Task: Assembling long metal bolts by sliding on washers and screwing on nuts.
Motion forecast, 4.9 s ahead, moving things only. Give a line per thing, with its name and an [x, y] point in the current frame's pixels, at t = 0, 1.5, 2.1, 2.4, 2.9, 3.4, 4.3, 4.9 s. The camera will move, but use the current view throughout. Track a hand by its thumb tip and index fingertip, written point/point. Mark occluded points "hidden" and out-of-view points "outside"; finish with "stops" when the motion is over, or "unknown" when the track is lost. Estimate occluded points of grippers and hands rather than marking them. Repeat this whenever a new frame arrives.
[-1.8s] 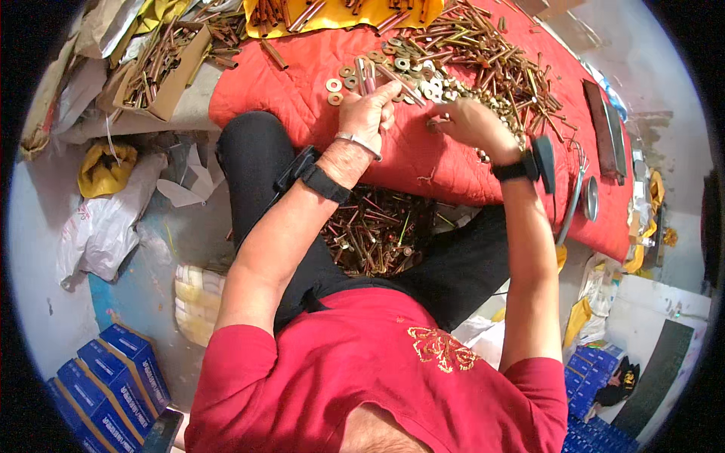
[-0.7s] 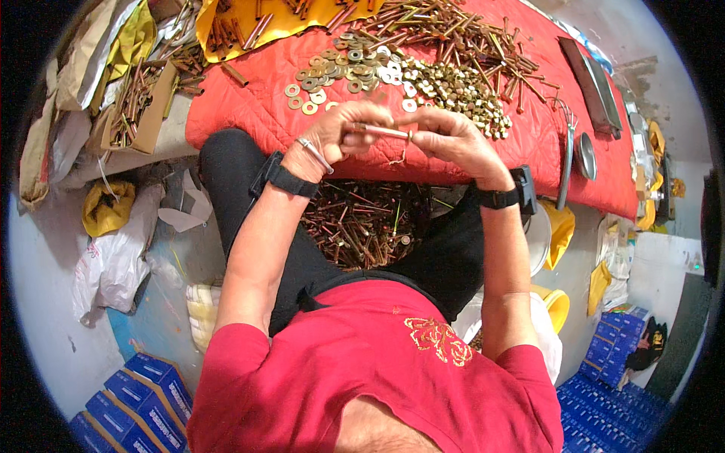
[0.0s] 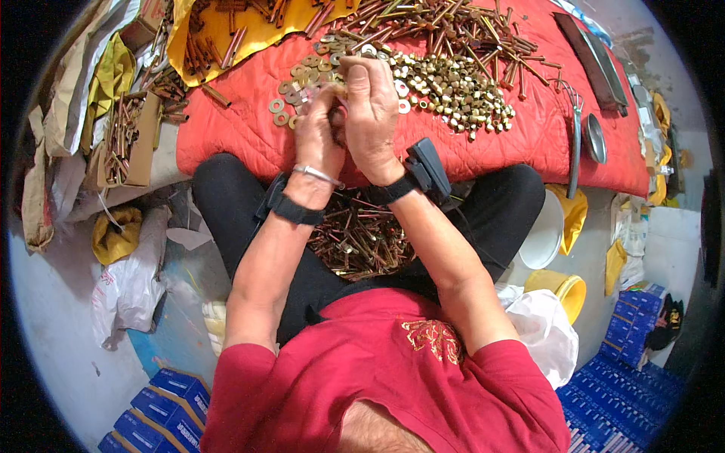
bunch of copper-coloured metal sleeves: hidden [350, 110] [352, 106] [350, 102] [354, 105] [356, 105] [363, 118] [321, 84]
long metal bolt: hidden [373, 134] [373, 130] [371, 129] [373, 132] [374, 134] [363, 204] hidden
left hand: [327, 88]/[337, 95] [380, 113]/[393, 122] [379, 114]/[380, 126] [378, 113]/[378, 122] [381, 116]/[383, 122] [380, 120]/[381, 129] [392, 138]/[380, 141] [334, 89]/[341, 82]
right hand: [351, 68]/[343, 65] [410, 104]/[415, 108] [397, 94]/[389, 66] [401, 87]/[393, 63] [400, 95]/[395, 70] [394, 96]/[390, 74] [394, 72]/[392, 70] [393, 31]/[395, 25]

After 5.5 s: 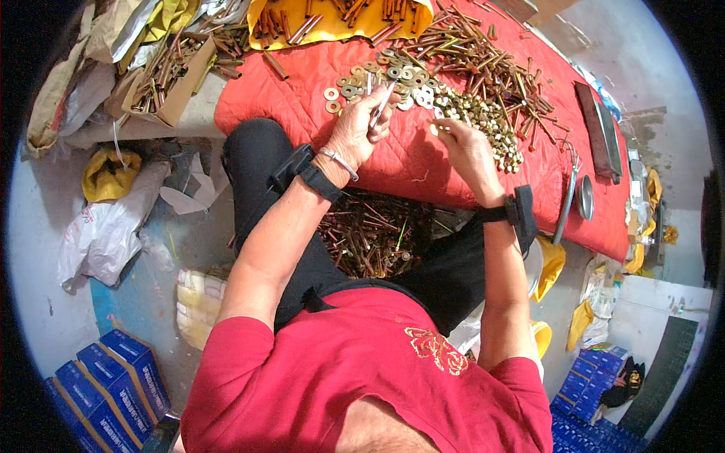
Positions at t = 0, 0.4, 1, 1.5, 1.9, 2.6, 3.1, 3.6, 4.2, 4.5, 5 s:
bunch of copper-coloured metal sleeves: [370, 87] [384, 93] [399, 100] [416, 135] [370, 101] [340, 89] [386, 109] [382, 104] [377, 99] [391, 104] [403, 113]
long metal bolt: [382, 105] [391, 114] [403, 122] [415, 162] [399, 108] [374, 91] [389, 106] [402, 120] [395, 123] [407, 131] [414, 141]
flat metal washer: [435, 129] [437, 128] [442, 136] [433, 166] [418, 124] hidden hidden hidden [377, 149] [385, 151] hidden
brass hex nut: hidden hidden hidden hidden hidden hidden hidden hidden [448, 118] [433, 117] [438, 132]
left hand: [382, 89]/[397, 99] [394, 96]/[399, 101] [403, 111]/[407, 115] [420, 149]/[419, 151] [366, 76]/[389, 86] [358, 82]/[363, 86] [408, 112]/[395, 110] [411, 129]/[402, 126] [394, 105]/[406, 117] [411, 115]/[414, 124] [419, 129]/[418, 137]
right hand: [442, 137]/[440, 126] [450, 137]/[446, 130] [447, 138]/[442, 128] [447, 172]/[436, 163] [428, 132]/[420, 124] [408, 62]/[409, 53] [407, 126]/[406, 108] [400, 142]/[408, 124] [447, 122]/[450, 119] [436, 119]/[437, 114] [439, 129]/[441, 133]

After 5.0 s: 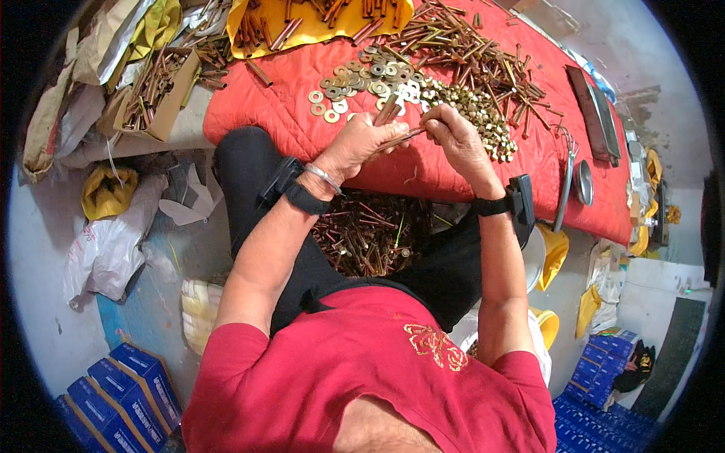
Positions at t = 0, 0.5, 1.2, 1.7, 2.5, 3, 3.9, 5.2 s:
bunch of copper-coloured metal sleeves: [389, 111] [389, 107] [387, 108] [388, 112] [414, 150] [385, 100] [339, 89] [378, 107]
long metal bolt: [402, 138] [404, 135] [400, 136] [397, 141] [411, 181] hidden hidden hidden
long metal bolt: hidden hidden hidden hidden hidden [390, 53] [360, 96] [403, 140]
flat metal washer: hidden hidden hidden hidden hidden hidden [398, 109] [417, 142]
left hand: [406, 126]/[406, 135] [407, 124]/[406, 140] [405, 122]/[408, 136] [406, 125]/[407, 139] [423, 170]/[420, 172] [390, 106]/[388, 103] [355, 87]/[363, 89] [400, 129]/[398, 134]
right hand: [427, 124]/[429, 128] [435, 112]/[425, 108] [433, 109]/[433, 88] [428, 114]/[430, 94] [434, 98]/[429, 96] [401, 61]/[399, 51] [398, 109]/[400, 101] [428, 149]/[417, 135]

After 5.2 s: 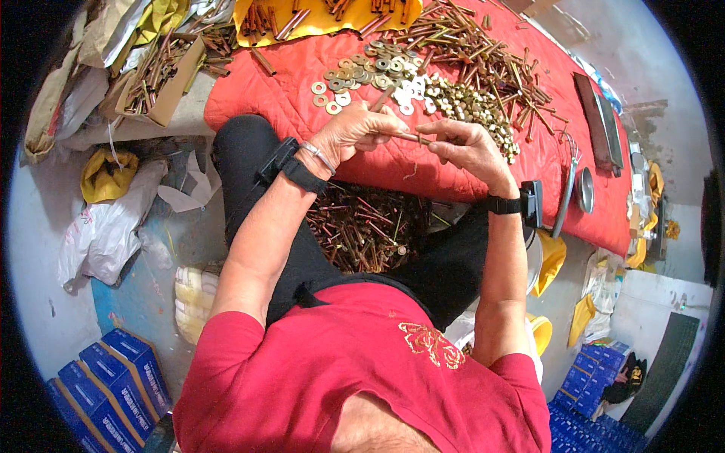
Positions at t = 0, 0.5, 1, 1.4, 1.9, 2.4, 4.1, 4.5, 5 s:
bunch of copper-coloured metal sleeves: [382, 101] [381, 101] [380, 101] [380, 101] [392, 105] hidden [400, 113] [400, 115] [415, 144]
long metal bolt: [406, 136] [390, 111] [373, 102] [391, 122] [405, 123] [405, 137] [411, 136] [412, 137] [402, 217]
flat metal washer: [419, 138] [406, 129] [362, 126] [372, 145] hidden hidden hidden hidden hidden
brass hex nut: hidden hidden [450, 114] [448, 110] [431, 110] [442, 130] [436, 131] [433, 133] hidden
left hand: [403, 124]/[400, 129] [360, 77]/[374, 83] [368, 89]/[385, 101] [391, 106]/[401, 126] [406, 112]/[407, 130] [409, 125]/[409, 141] [415, 124]/[414, 138] [412, 128]/[410, 143] [426, 160]/[423, 171]
right hand: [430, 146]/[420, 132] [408, 95]/[402, 97] [453, 114]/[457, 109] [444, 114]/[450, 106] [435, 113]/[434, 102] [439, 133]/[437, 125] [435, 122]/[439, 98] [435, 119]/[433, 103] [445, 91]/[443, 85]

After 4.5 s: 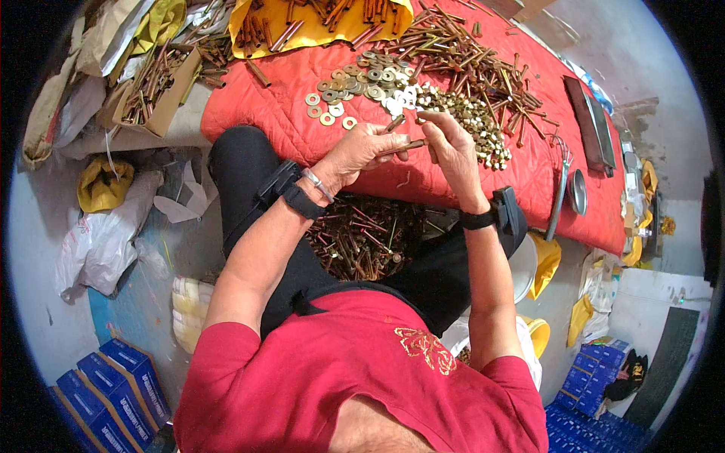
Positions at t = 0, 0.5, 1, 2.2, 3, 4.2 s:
bunch of copper-coloured metal sleeves: [393, 125] [408, 153] hidden hidden hidden hidden
long metal bolt: [406, 146] [397, 224] hidden hidden hidden hidden
long metal bolt: hidden hidden [431, 66] [378, 109] [396, 125] [402, 120]
flat metal washer: hidden [399, 118] [399, 118] [412, 144] hidden hidden
left hand: [405, 137]/[404, 152] [419, 168]/[417, 179] [356, 105]/[358, 93] [372, 96]/[386, 98] [379, 108]/[389, 108] [393, 122]/[395, 129]
right hand: [427, 128]/[425, 112] [437, 100]/[435, 94] [431, 69]/[430, 63] [420, 144]/[412, 139] [413, 104]/[417, 88] [425, 119]/[423, 115]

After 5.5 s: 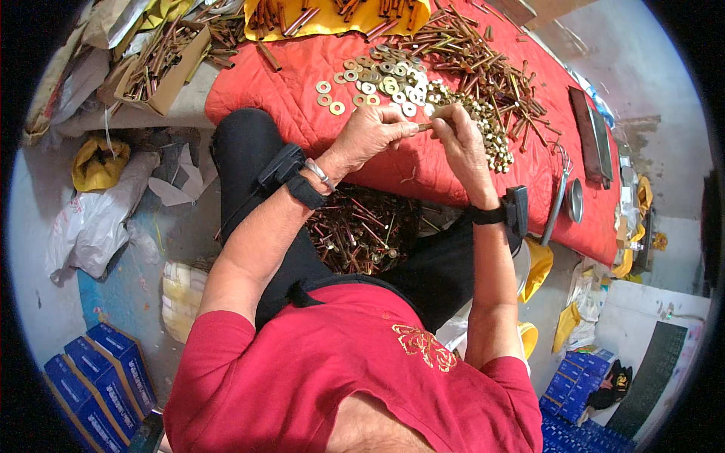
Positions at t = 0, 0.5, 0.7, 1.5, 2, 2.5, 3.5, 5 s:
long metal bolt: [419, 128] [421, 129] [419, 131] [412, 137] [415, 147] hidden hidden hidden
long metal bolt: hidden hidden hidden hidden hidden hidden [440, 45] [350, 71]
few copper-coloured metal sleeves: hidden hidden hidden hidden hidden [300, 16] [361, 56] [324, 71]
brass hex nut: [433, 125] [439, 126] [434, 128] [429, 134] [427, 145] hidden hidden hidden
left hand: [414, 127]/[410, 137] [414, 127]/[412, 136] [414, 128]/[411, 138] [413, 132]/[411, 141] [416, 146]/[411, 152] [307, 35]/[297, 31] [366, 56]/[369, 57] [348, 68]/[349, 65]
right hand: [438, 118]/[436, 114] [435, 122]/[438, 126] [437, 122]/[440, 131] [432, 126]/[435, 102] [427, 127]/[425, 108] [432, 105]/[431, 98] [451, 80]/[443, 53] [383, 118]/[376, 110]

